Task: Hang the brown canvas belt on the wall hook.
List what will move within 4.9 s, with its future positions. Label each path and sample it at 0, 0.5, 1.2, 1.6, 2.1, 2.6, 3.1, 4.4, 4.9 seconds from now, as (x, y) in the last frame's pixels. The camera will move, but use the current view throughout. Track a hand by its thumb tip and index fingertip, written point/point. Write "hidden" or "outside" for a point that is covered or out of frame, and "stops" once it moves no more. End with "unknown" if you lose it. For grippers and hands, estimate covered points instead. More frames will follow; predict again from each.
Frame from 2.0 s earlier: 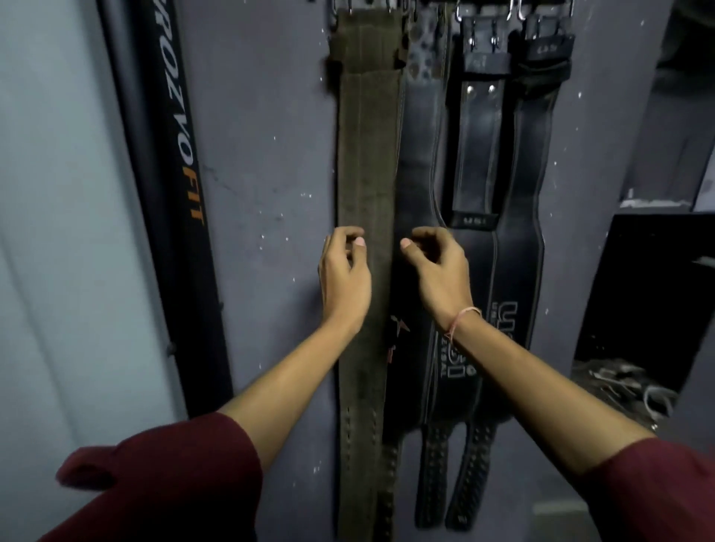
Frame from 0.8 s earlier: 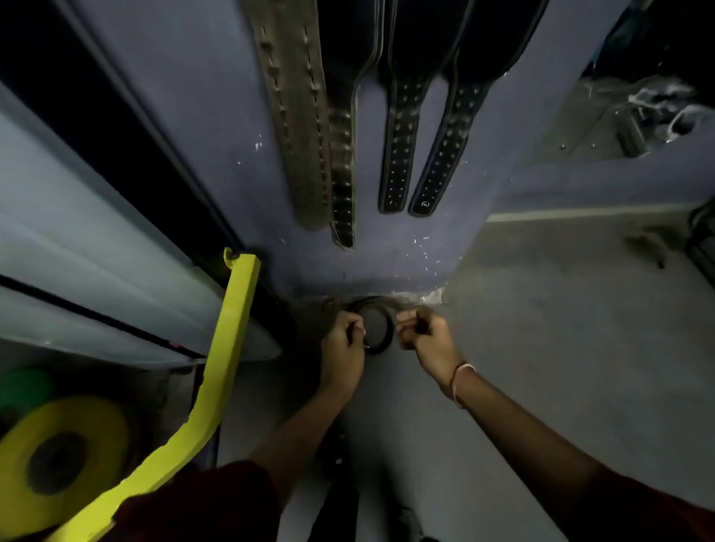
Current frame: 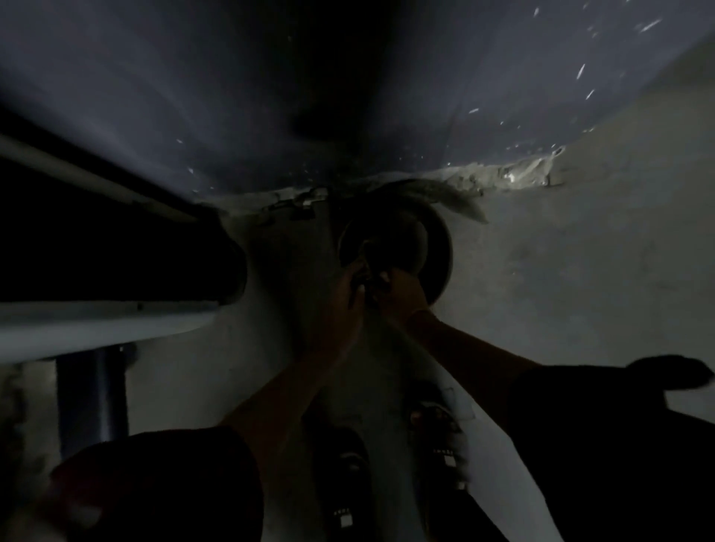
brown canvas belt: (397, 244) (403, 245) outside hidden hidden hidden hidden hidden hidden
left hand: (361, 288)/(357, 273) (369, 302)/(375, 271) unknown
right hand: (364, 280)/(372, 276) (386, 290)/(389, 279) unknown

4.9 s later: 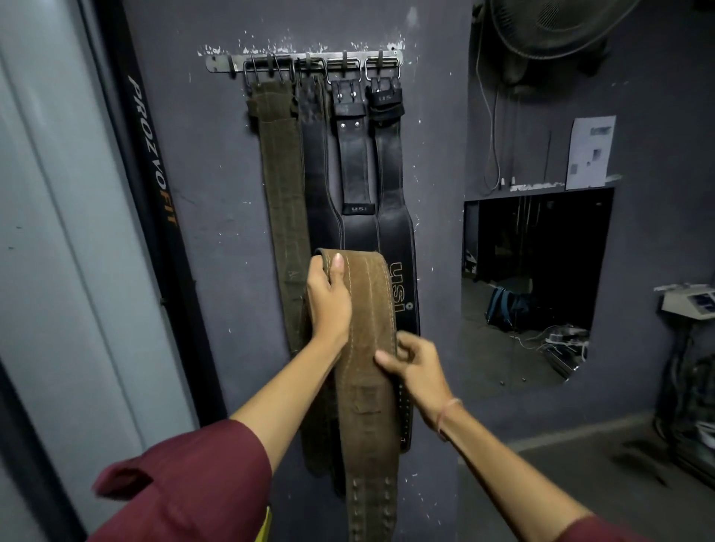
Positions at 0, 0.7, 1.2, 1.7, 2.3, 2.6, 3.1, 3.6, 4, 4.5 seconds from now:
brown canvas belt: (366, 352) (376, 361) (392, 348) (400, 374) (401, 381) (400, 381) (384, 382) (389, 385) (375, 383) (357, 391)
left hand: (338, 254)/(344, 269) (359, 264)/(359, 270) (368, 327)/(380, 336) (371, 270)/(379, 267) (369, 279)/(372, 278) (366, 266)/(358, 258) (361, 268)/(349, 257) (387, 351)/(380, 332) (321, 261)/(344, 262) (297, 235)/(310, 246)
right hand: (378, 357)/(375, 351) (382, 264)/(375, 271) (391, 261)/(387, 256) (390, 276)/(393, 280) (399, 306)/(406, 292) (394, 291)/(392, 289) (390, 326)/(386, 318) (390, 270)/(392, 263) (375, 275)/(377, 264) (359, 290)/(347, 275)

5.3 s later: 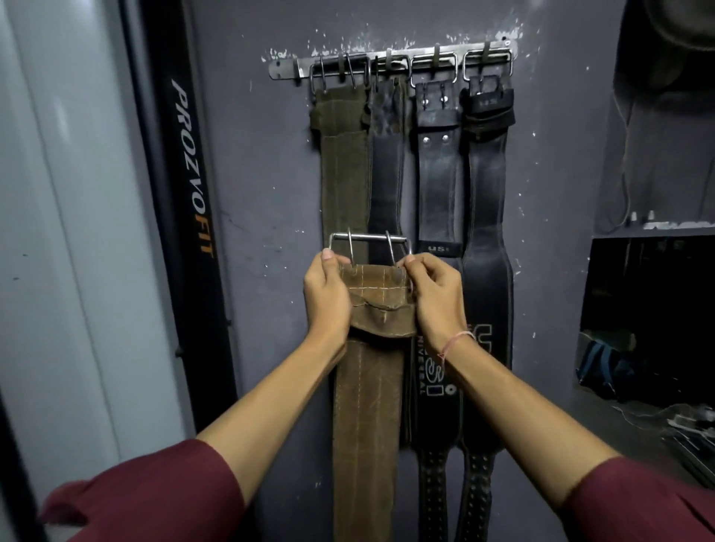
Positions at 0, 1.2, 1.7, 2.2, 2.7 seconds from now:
brown canvas belt: (366, 436) (300, 230) (314, 239) (321, 268) (321, 268)
left hand: (324, 250)/(351, 266) (261, 58)/(275, 85) (260, 77)/(272, 100) (284, 141)/(272, 143) (355, 231)/(346, 214)
right hand: (410, 260)/(394, 270) (322, 60)/(322, 73) (316, 63)/(315, 77) (339, 129)/(332, 143) (404, 231)/(408, 227)

